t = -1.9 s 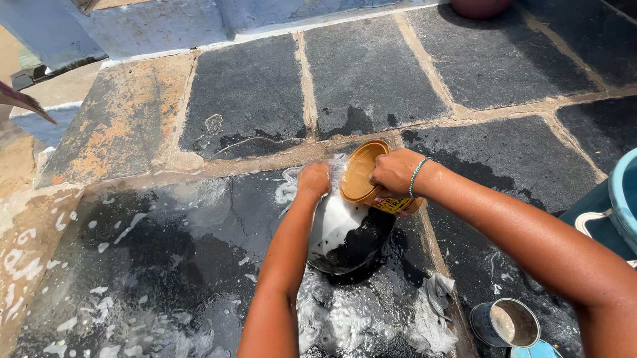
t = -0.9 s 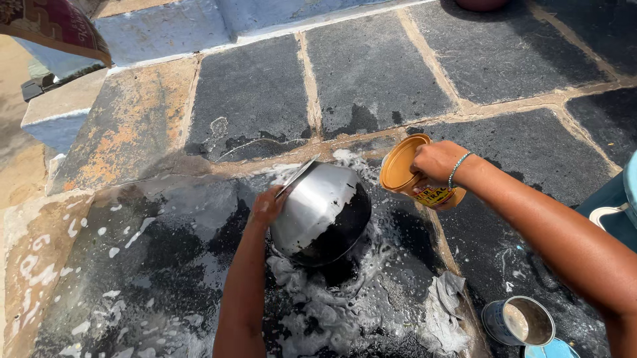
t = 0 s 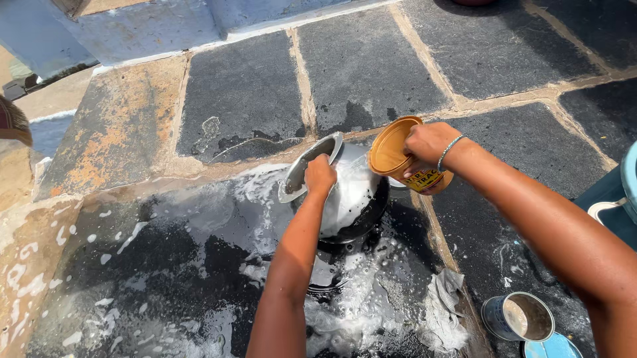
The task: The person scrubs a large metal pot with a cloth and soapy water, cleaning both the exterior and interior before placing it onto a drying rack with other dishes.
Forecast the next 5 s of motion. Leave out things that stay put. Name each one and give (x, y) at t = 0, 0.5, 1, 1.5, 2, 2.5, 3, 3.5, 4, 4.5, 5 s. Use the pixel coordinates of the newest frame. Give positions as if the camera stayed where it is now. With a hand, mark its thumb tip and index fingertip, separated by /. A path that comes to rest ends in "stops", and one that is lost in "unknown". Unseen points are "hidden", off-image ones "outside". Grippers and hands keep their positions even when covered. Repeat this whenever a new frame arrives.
large metal pot with blackened bottom: (340, 193) (322, 196) (268, 181) (257, 174) (342, 208) (363, 215) (372, 218) (371, 210) (365, 224) (369, 235) (362, 218)
orange plastic tub with yellow label: (410, 159) (405, 144) (401, 149) (452, 180) outside outside (630, 242) outside (460, 209) (388, 198) (439, 226)
left hand: (332, 167)/(330, 164) (278, 179)/(276, 183) (234, 227)/(244, 220) (218, 213)/(235, 203) (370, 230)/(353, 218) (376, 258)/(381, 223) (393, 248)/(394, 235) (415, 220)/(415, 212) (416, 219)/(427, 198) (340, 205)/(327, 176) (392, 209)/(391, 209)
right hand: (408, 178)/(415, 158) (370, 177)/(376, 173) (402, 176)/(408, 159) (449, 200)/(466, 186) outside outside (627, 256)/(618, 253) outside (465, 223)/(441, 209) (415, 222)/(385, 213) (426, 236)/(416, 232)

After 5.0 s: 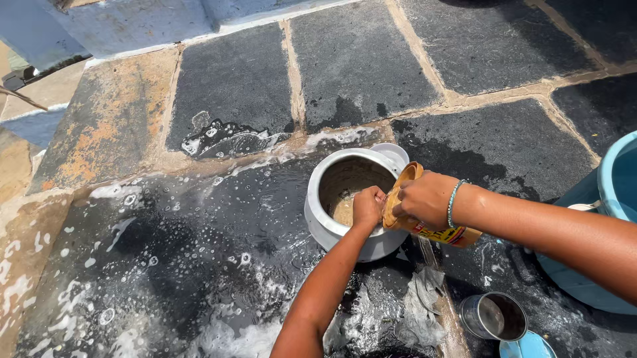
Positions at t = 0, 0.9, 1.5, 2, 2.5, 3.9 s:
large metal pot with blackened bottom: (355, 205) (362, 209) (341, 201) (350, 196) (355, 192) (330, 208)
orange plastic tub with yellow label: (426, 211) (459, 215) (450, 210) stops
left hand: (385, 196)/(384, 196) (327, 207)/(322, 187) (348, 214)/(363, 189) (364, 214)/(382, 193) (370, 202)/(388, 181) (361, 198)/(365, 178)
right hand: (414, 221)/(404, 217) (450, 232)/(449, 222) (352, 207)/(353, 195) (336, 227)/(333, 213) (354, 208)/(355, 198) (337, 253)/(347, 254)

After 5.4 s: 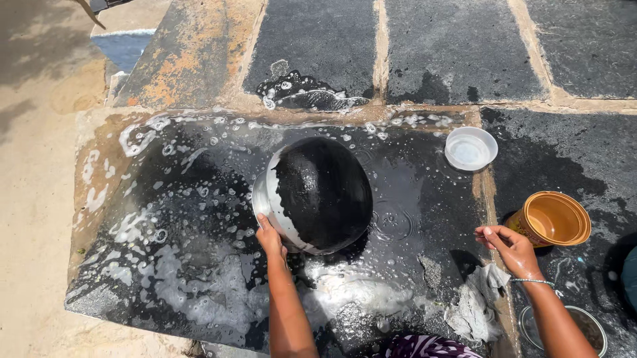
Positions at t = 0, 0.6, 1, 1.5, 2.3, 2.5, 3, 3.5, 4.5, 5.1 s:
large metal pot with blackened bottom: (314, 195) (296, 157) (388, 180) (416, 195) (396, 189) (391, 187) (396, 180) (399, 169) (422, 174) (422, 174)
orange plastic tub with yellow label: (549, 221) (551, 228) (546, 232) (526, 191) (540, 151) (508, 162) (542, 168) (559, 199) outside outside
left hand: (263, 212)/(276, 214) (251, 188)/(263, 187) (376, 163)/(370, 160) (398, 148)/(389, 141) (370, 144)/(375, 133) (362, 141)/(367, 132) (361, 138)/(353, 143) (419, 163)/(397, 153) (553, 166)/(531, 168) outside
right hand: (487, 233)/(478, 234) (521, 235)/(540, 217) (524, 253)/(534, 240) (513, 209)/(506, 195) (523, 177)/(512, 171) (488, 186)/(487, 181) (534, 184)/(538, 168) (555, 209)/(555, 200) outside outside

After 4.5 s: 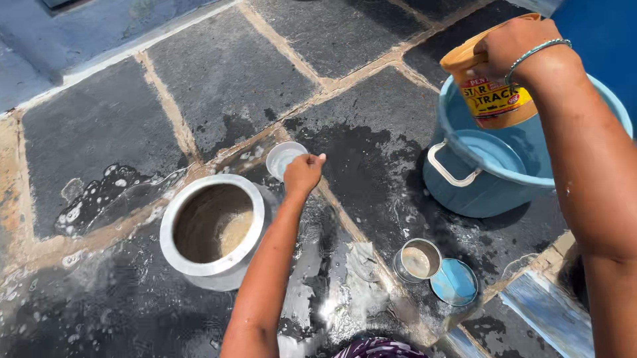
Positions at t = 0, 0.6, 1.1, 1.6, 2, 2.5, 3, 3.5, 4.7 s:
large metal pot with blackened bottom: (217, 232) (217, 232) (217, 232) (217, 232) (217, 232) (217, 232) (217, 232) (217, 232) (219, 268)
orange plastic tub with yellow label: (494, 78) (521, 170) (477, 155) (476, 119) (267, 264) (196, 243) (229, 230) (194, 233) (339, 196)
left hand: (324, 155)/(318, 162) (473, 147)/(453, 133) (443, 163)/(413, 150) (384, 215)/(354, 144) (272, 261)/(245, 251) (202, 234)/(174, 225) (237, 203)/(205, 198) (202, 236)/(177, 230) (262, 313)/(261, 294)
right hand: (471, 81)/(481, 62) (480, 166)/(478, 162) (481, 155)/(484, 150) (478, 164)/(472, 149) (312, 175)/(302, 172) (202, 177)/(213, 176) (248, 165)/(243, 167) (208, 209)/(202, 209) (243, 257)/(235, 226)

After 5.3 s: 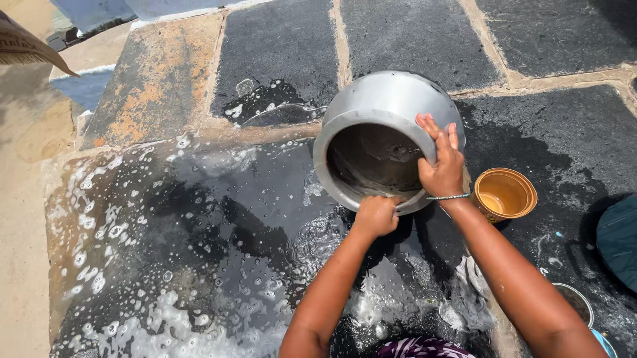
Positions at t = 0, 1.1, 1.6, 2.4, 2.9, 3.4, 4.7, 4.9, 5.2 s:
large metal pot with blackened bottom: (386, 141) (412, 190) (379, 207) (278, 186) (200, 155) (337, 166) (319, 135) (313, 108) (317, 96)
orange plastic tub with yellow label: (503, 195) (503, 195) (503, 195) (503, 195) (514, 197) (442, 167) (493, 216) stops
left hand: (392, 217)/(397, 205) (409, 217)/(406, 210) (410, 225)/(404, 220) (242, 236)/(248, 222) (223, 213)/(232, 195) (322, 149)/(316, 139) (292, 193)/(296, 181) (299, 184)/(305, 168) (301, 178)/(309, 159)
right hand: (426, 159)/(422, 125) (455, 181)/(454, 165) (423, 209)/(419, 194) (444, 185)/(438, 192) (512, 219)/(515, 205) (445, 196)/(422, 184) (451, 234)/(456, 222) (452, 254)/(453, 249) (467, 275)/(466, 271)

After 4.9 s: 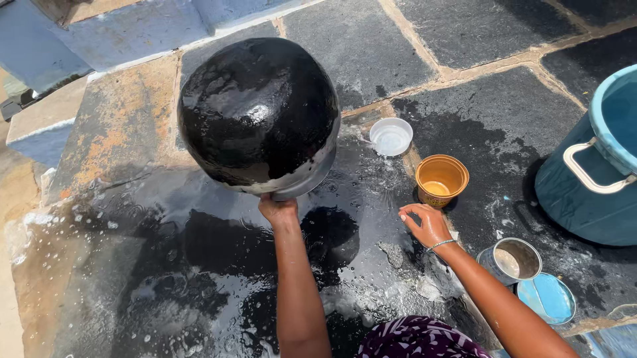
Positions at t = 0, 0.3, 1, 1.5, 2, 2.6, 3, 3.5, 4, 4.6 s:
large metal pot with blackened bottom: (260, 117) (257, 102) (318, 156) (314, 148) (315, 142) (329, 133) (340, 122) (348, 165) (402, 144) outside
left hand: (265, 189)/(267, 174) (263, 180)/(267, 163) (281, 193)/(287, 178) (276, 191)/(286, 174) (278, 187)/(288, 169) (286, 187)/(304, 167) (293, 186)/(306, 166) (309, 211)/(319, 196) (357, 212)/(372, 199) outside
right hand: (403, 215)/(404, 211) (420, 230)/(420, 228) (430, 262)/(430, 260) (453, 274)/(449, 269) (460, 279)/(455, 275) (412, 235)/(399, 239) (391, 203)/(384, 217) (378, 234)/(382, 241) (439, 244)/(432, 240) outside

